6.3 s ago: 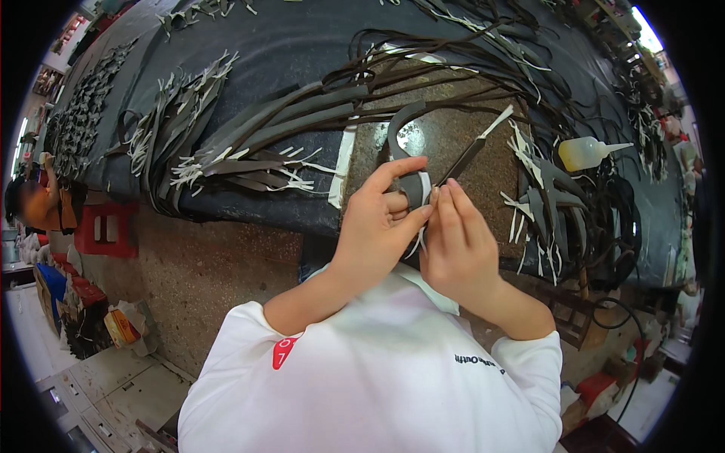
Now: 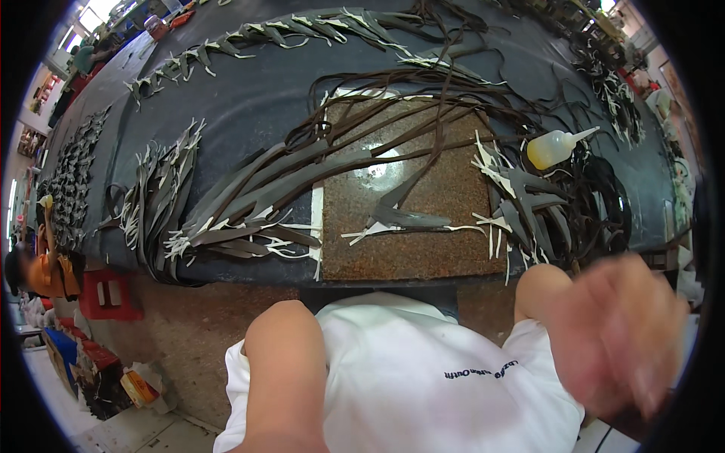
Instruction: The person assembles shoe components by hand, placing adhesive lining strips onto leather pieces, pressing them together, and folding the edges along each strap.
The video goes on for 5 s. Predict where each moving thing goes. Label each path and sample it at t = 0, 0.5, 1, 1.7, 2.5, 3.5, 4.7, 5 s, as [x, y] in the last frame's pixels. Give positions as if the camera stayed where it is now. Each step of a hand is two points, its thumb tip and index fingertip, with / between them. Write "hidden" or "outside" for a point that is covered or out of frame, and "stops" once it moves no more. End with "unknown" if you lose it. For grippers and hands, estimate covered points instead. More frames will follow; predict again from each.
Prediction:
grey leather strap with white lining: [392, 206] [392, 206] [392, 206] [406, 197] [401, 203] [410, 212] [413, 204] [428, 212]
right hand: [576, 342]/[590, 366] [607, 444]/outside [592, 306]/[611, 272] [443, 232]/[439, 219] [467, 237]/[456, 222] [461, 249]/[457, 225] [440, 232]/[434, 227] [440, 238]/[436, 230]

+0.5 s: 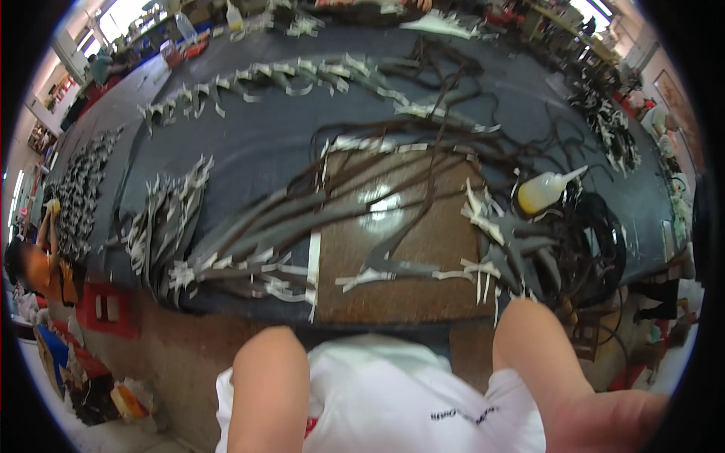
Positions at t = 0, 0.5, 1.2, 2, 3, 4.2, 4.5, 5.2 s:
grey leather strap with white lining: [382, 254] [382, 254] [414, 247] [409, 253] [417, 262] [421, 258] [435, 266] [447, 263]
left hand: outside [384, 376]/[380, 284] [414, 292]/[419, 279] [417, 298]/[441, 275] [409, 307]/[420, 291] [429, 281]/[428, 270] [427, 279]/[427, 271] [428, 285]/[427, 281]

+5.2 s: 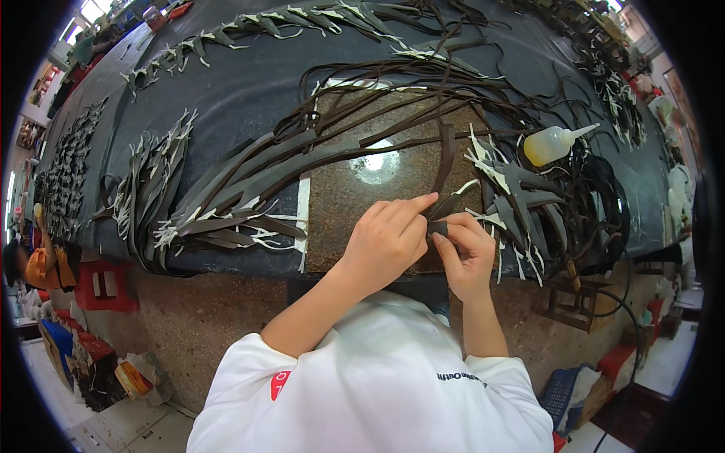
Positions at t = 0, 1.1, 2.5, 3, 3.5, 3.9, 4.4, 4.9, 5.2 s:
grey leather strap with white lining: [437, 204] [436, 202] [418, 203] [408, 196] [391, 194] stops
left hand: [419, 231]/[416, 225] [418, 226]/[421, 217] [405, 226]/[407, 218] [402, 223]/[399, 205] [409, 225]/[374, 171] [402, 220]/[381, 181] [399, 220]/[377, 196] [395, 224]/[376, 203] [399, 222]/[380, 201]
right hand: [438, 235]/[434, 227] [441, 229]/[436, 222] [431, 232]/[425, 222] [433, 230]/[425, 221] [426, 234]/[424, 214] [425, 237]/[419, 217] [422, 250]/[416, 220] [423, 248]/[420, 227] [419, 249]/[424, 228]

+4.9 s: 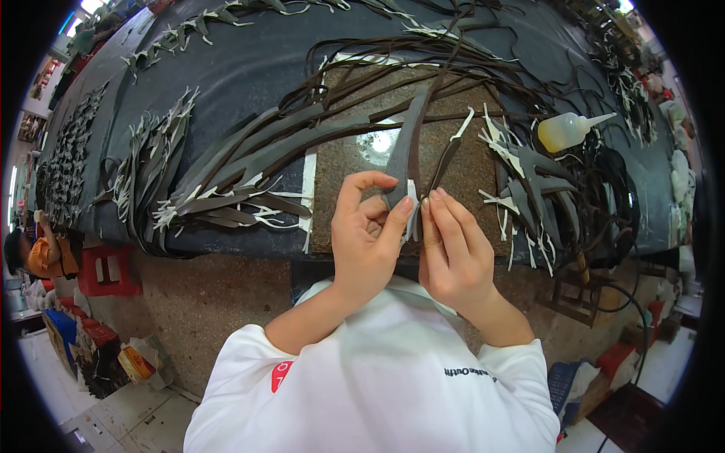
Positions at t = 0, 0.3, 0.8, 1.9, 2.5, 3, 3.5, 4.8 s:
grey leather strap with white lining: [403, 170] [405, 169] [393, 171] [312, 167] hidden hidden hidden hidden
bundle of long grey-brown leather straps: [279, 137] [279, 137] [279, 137] [279, 137] [248, 139] [191, 170] hidden hidden
grey leather strap with white lining: hidden hidden hidden hidden hidden hidden [377, 59] [337, 141]
left hand: [406, 203]/[386, 180] [411, 200]/[390, 178] [403, 207]/[378, 169] [290, 193]/[283, 204] [307, 183]/[307, 167] [59, 226]/[63, 228] unknown
right hand: [434, 230]/[432, 206] [430, 230]/[437, 208] [436, 218]/[431, 191] [452, 43]/[454, 42] [316, 149]/[278, 102] [302, 166]/[295, 149] [346, 199]/[331, 184] [364, 178]/[332, 139]

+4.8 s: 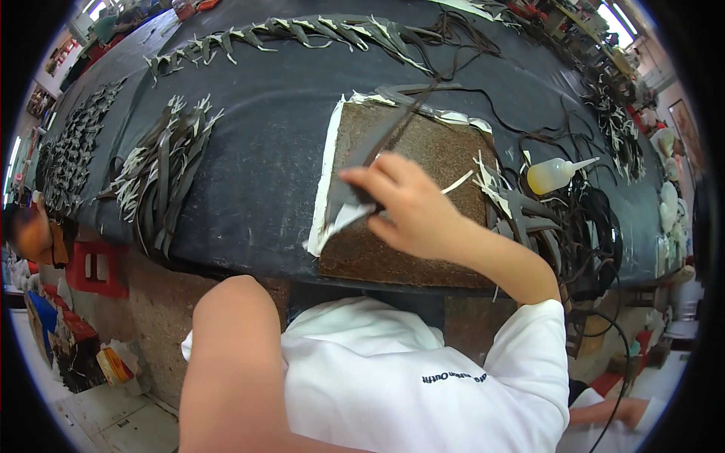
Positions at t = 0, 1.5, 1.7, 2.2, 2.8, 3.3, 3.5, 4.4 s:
grey leather strap with white lining: [353, 176] [372, 203] [371, 205] [368, 212] [377, 211] [378, 213] [378, 209] [393, 206]
left hand: outside [384, 251]/[389, 237] [379, 255]/[389, 243] [384, 261]/[400, 237] [384, 270]/[393, 252] [387, 270]/[395, 253] [388, 256]/[389, 244] [407, 246]/[408, 236]
right hand: [376, 211]/[354, 175] [408, 245]/[401, 235] [417, 244]/[402, 236] [429, 246]/[412, 232] [428, 254]/[418, 231] [443, 247]/[433, 222] [404, 265]/[405, 242] [419, 235]/[422, 239]

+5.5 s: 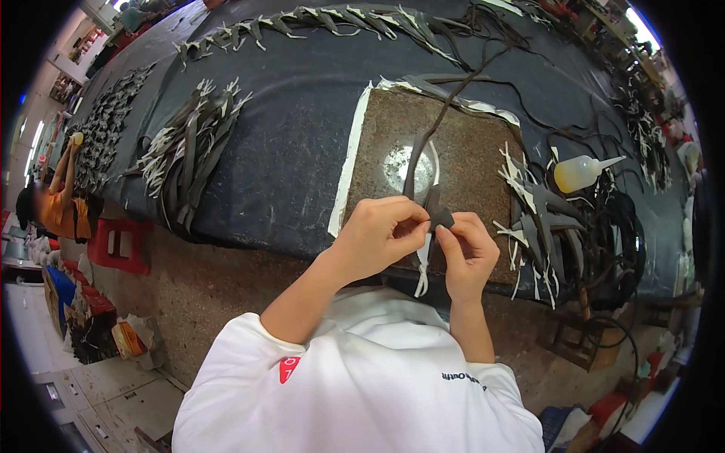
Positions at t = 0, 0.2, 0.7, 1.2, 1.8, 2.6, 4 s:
grey leather strap with white lining: [417, 210] [425, 231] [413, 218] [405, 196] [413, 172] [396, 233] [399, 200]
left hand: [424, 226]/[421, 224] [425, 226]/[424, 229] [392, 232]/[399, 246] [424, 227]/[426, 211] [414, 228]/[411, 220] [392, 248]/[394, 248] [414, 233]/[413, 215]
right hand: [438, 229]/[438, 224] [442, 233]/[440, 225] [451, 222]/[450, 215] [439, 230]/[439, 215] [434, 231]/[433, 216] [417, 247]/[408, 245] [438, 247]/[429, 226]

